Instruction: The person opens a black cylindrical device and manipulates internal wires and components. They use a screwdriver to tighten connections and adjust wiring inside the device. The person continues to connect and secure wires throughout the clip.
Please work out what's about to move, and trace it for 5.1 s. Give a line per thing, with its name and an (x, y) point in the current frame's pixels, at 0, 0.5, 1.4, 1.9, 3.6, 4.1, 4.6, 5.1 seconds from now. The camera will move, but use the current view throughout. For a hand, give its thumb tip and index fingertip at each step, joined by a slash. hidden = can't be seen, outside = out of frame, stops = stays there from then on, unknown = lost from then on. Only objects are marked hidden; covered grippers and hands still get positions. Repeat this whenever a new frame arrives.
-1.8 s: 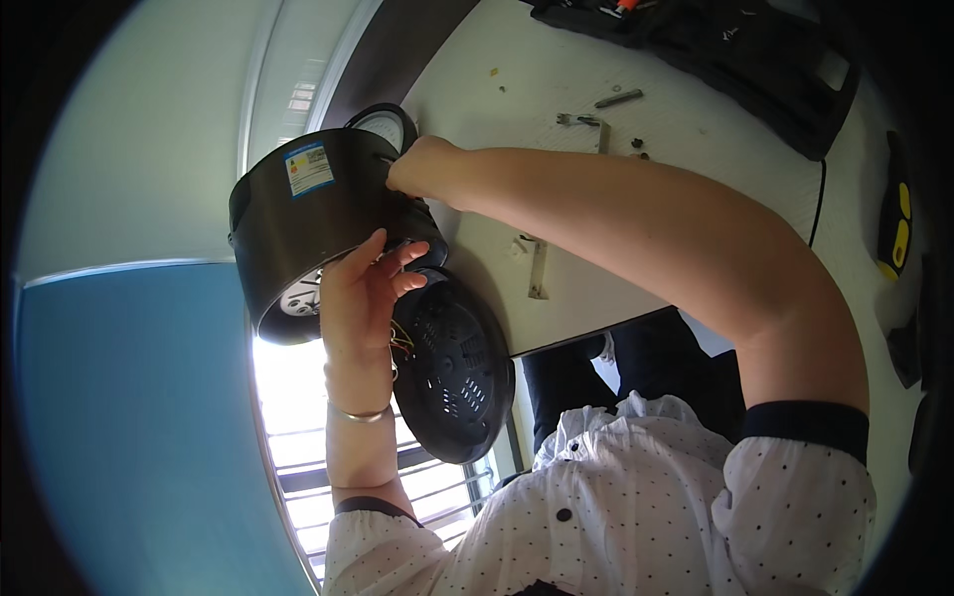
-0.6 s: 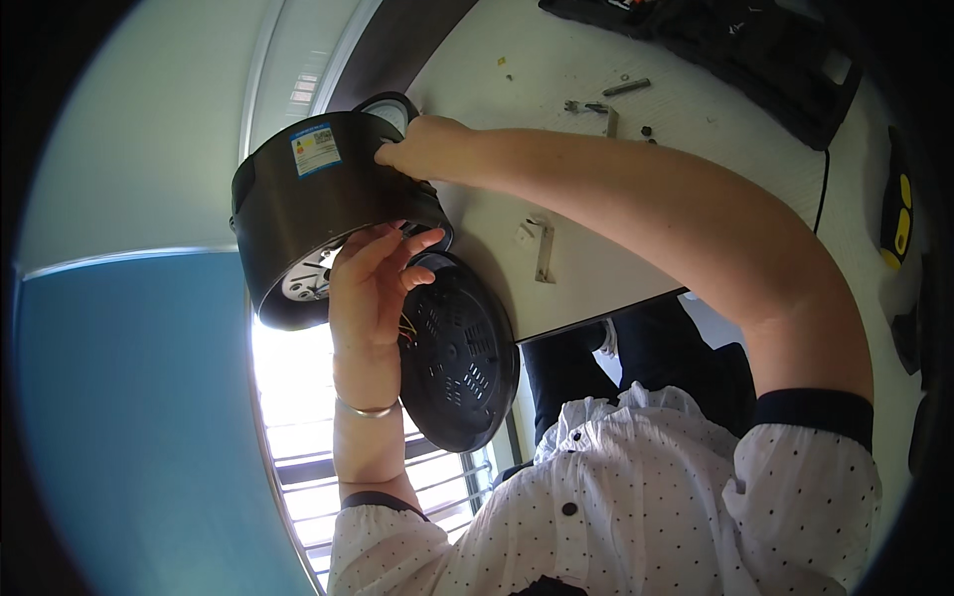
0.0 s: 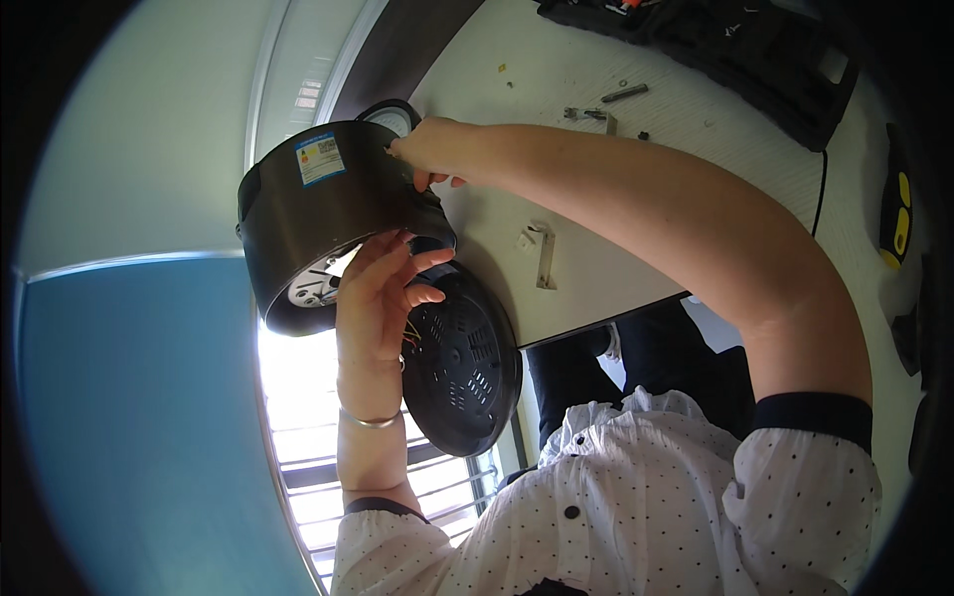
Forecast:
black cylindrical cooker body: (337, 216) (338, 219) (339, 219) (340, 217) (347, 237) stops
round black vented base cover: (461, 358) (461, 358) (461, 358) (461, 358) (463, 357) (469, 352) (446, 363) (439, 370)
left hand: (398, 250)/(410, 224) (400, 253)/(411, 225) (402, 266)/(409, 230) (397, 279)/(397, 236) (434, 426)/(417, 415) (450, 435)/(430, 422) (429, 437)/(408, 424) (443, 442)/(419, 430)
right hand: (388, 154)/(415, 183) (394, 160)/(417, 189) (399, 156)/(416, 179) (404, 141)/(425, 166) (553, 415)/(522, 400) (544, 409)/(519, 399) (465, 421)/(450, 394) (383, 330)/(384, 312)

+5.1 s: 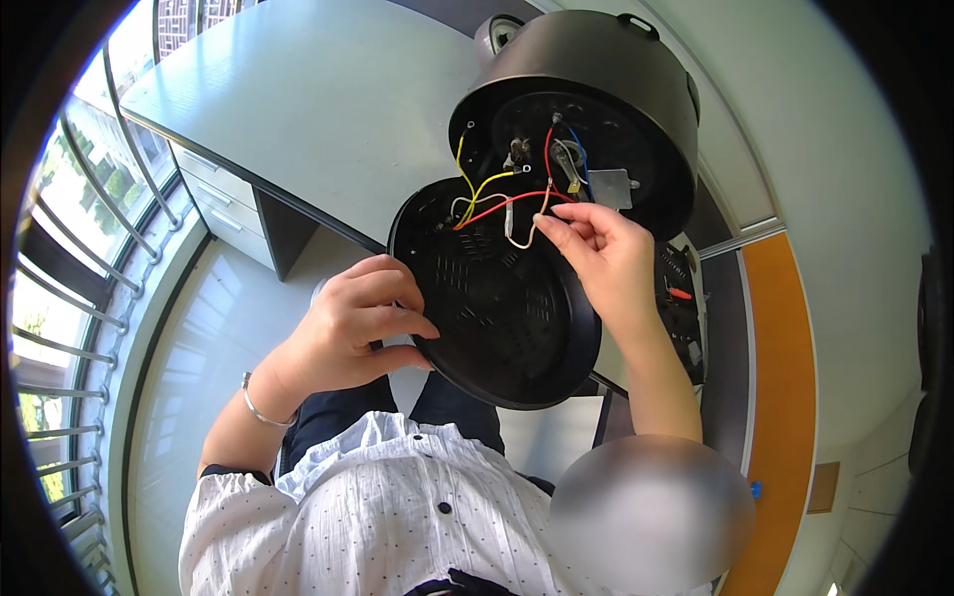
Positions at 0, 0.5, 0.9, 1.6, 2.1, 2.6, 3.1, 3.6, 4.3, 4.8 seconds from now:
left hand: (422, 368)/(428, 334) (418, 377)/(428, 348) (413, 264)/(427, 231) (499, 176)/(500, 174) (498, 157)/(498, 161) stops
right hand: (548, 224)/(555, 214) (547, 200)/(553, 206) (550, 211)/(545, 194) (531, 229)/(530, 216) (537, 238)/(536, 229) (525, 224)/(520, 213) (529, 202)/(518, 191) (529, 193)/(510, 185) (529, 185)/(509, 179) (529, 185)/(510, 180)

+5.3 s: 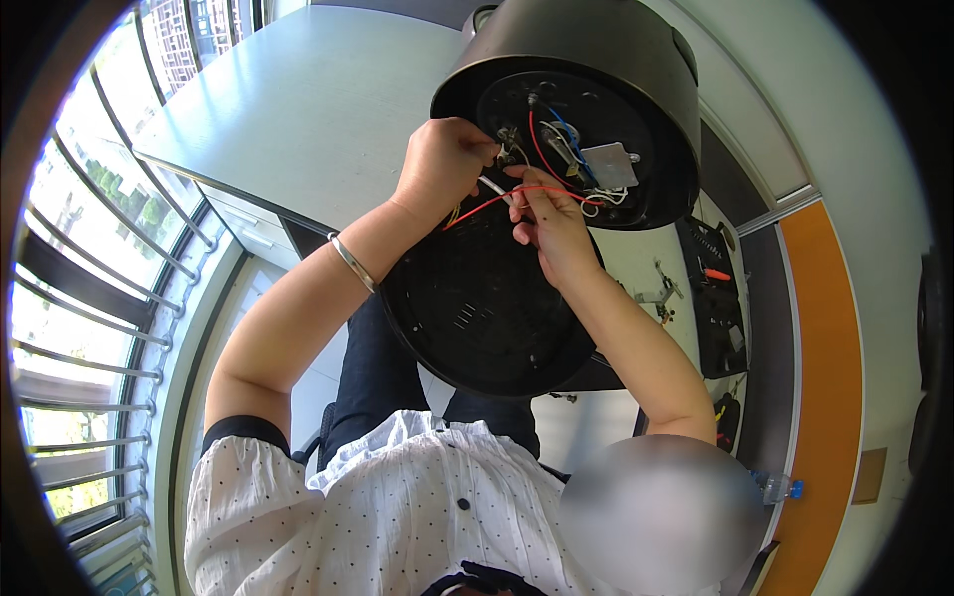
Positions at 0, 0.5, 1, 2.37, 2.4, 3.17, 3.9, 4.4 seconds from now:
left hand: (494, 150)/(490, 151) (492, 150)/(488, 150) (491, 152)/(485, 151) (513, 186)/(503, 192) (513, 184)/(505, 191) (500, 175)/(514, 177) (509, 170)/(508, 188) (511, 169)/(508, 189)
right hand: (529, 177)/(508, 174) (531, 178)/(509, 174) (531, 187)/(510, 186) (537, 194)/(516, 197) (537, 195)/(517, 197) (541, 200)/(522, 205) stops

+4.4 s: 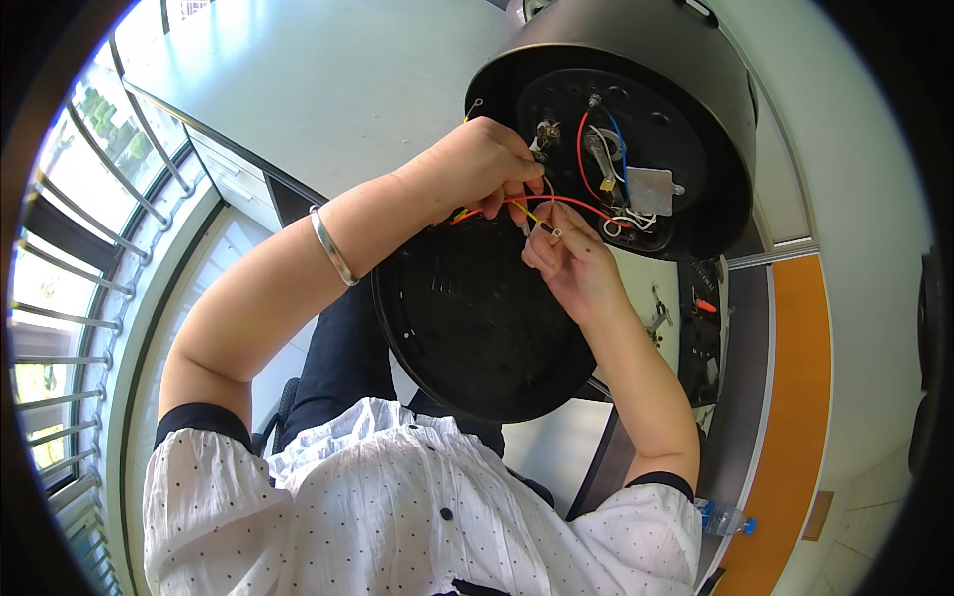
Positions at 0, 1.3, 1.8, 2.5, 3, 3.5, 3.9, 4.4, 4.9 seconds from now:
left hand: (543, 168)/(533, 188) (534, 187)/(548, 190) (472, 152)/(484, 146) (521, 157)/(527, 150) (527, 150)/(527, 147) (529, 149)/(528, 130) (534, 142)/(531, 124) (532, 130)/(534, 117) (526, 133)/(532, 129)
right hand: (563, 207)/(540, 215) (565, 206)/(545, 208) (564, 210)/(543, 206) (560, 201)/(541, 198) (560, 185)/(544, 179) (556, 179)/(537, 178) (550, 188)/(526, 188) (541, 212)/(516, 214) (537, 219)/(512, 225)

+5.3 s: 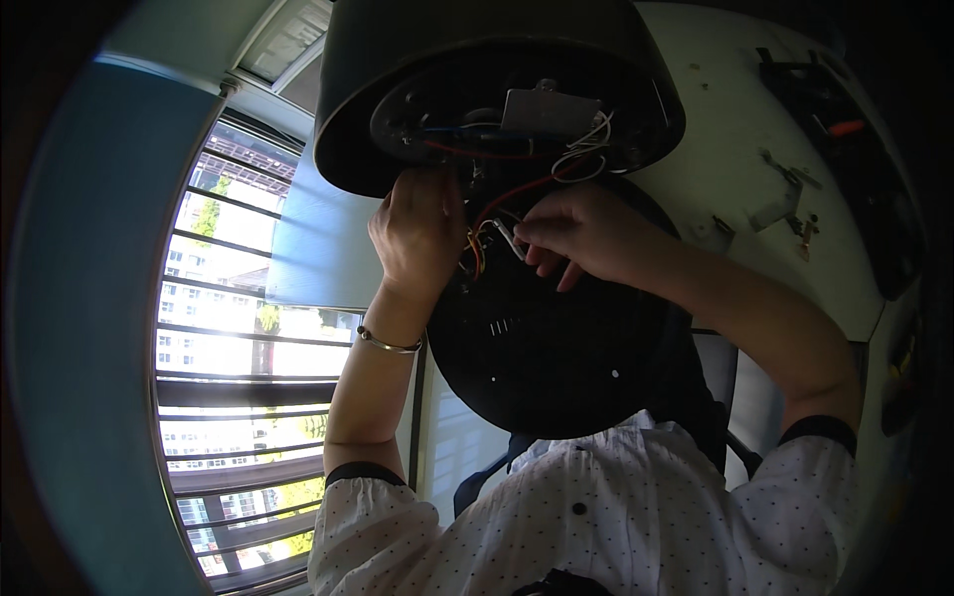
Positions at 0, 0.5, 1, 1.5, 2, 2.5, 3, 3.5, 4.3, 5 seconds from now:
round black vented base cover: (556, 307) (556, 307) (556, 307) (556, 307) (556, 307) (556, 307) (565, 302) (565, 296) (561, 284) (559, 293)
left hand: (449, 177)/(447, 173) (449, 177)/(442, 172) (445, 174)/(444, 166) (446, 177)/(441, 173) (447, 176)/(443, 168) (448, 181)/(438, 169) (432, 282)/(424, 268) (523, 435)/(497, 377) (550, 423)/(501, 409) (543, 439)/(522, 401)
right hand: (518, 230)/(520, 245) (523, 233)/(525, 247) (522, 235)/(524, 249) (531, 231)/(530, 241) (537, 225)/(534, 235) (539, 231)/(532, 223) (708, 217)/(701, 198) (862, 247)/(866, 238) unknown

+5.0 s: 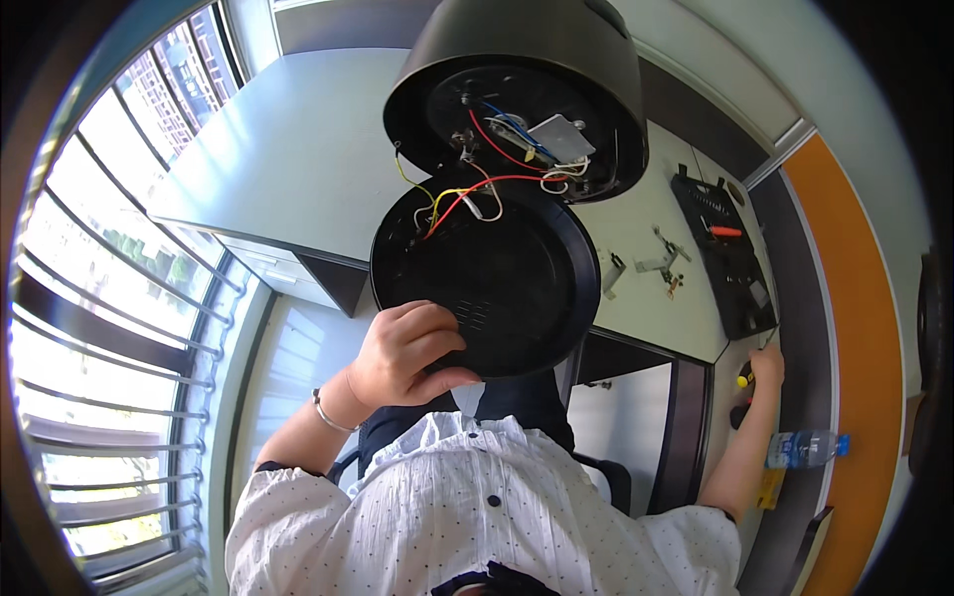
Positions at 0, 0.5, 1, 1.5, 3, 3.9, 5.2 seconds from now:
yellow and black screwdriver: (753, 362) (736, 337) (438, 344) (415, 297) (455, 244) (461, 245) (470, 245)
left hand: (473, 382)/(457, 344) (508, 335)/(517, 287) (414, 265)/(433, 291) (451, 215)/(460, 239) (466, 189)/(481, 207) (472, 191)/(480, 213) (452, 154)/(467, 135)
right hand: (754, 352)/(766, 352) (754, 348)/(762, 303) (473, 381)/(467, 313) (444, 357)/(428, 331) (448, 321)/(459, 287) (462, 311)/(466, 273) (460, 322)/(468, 279)

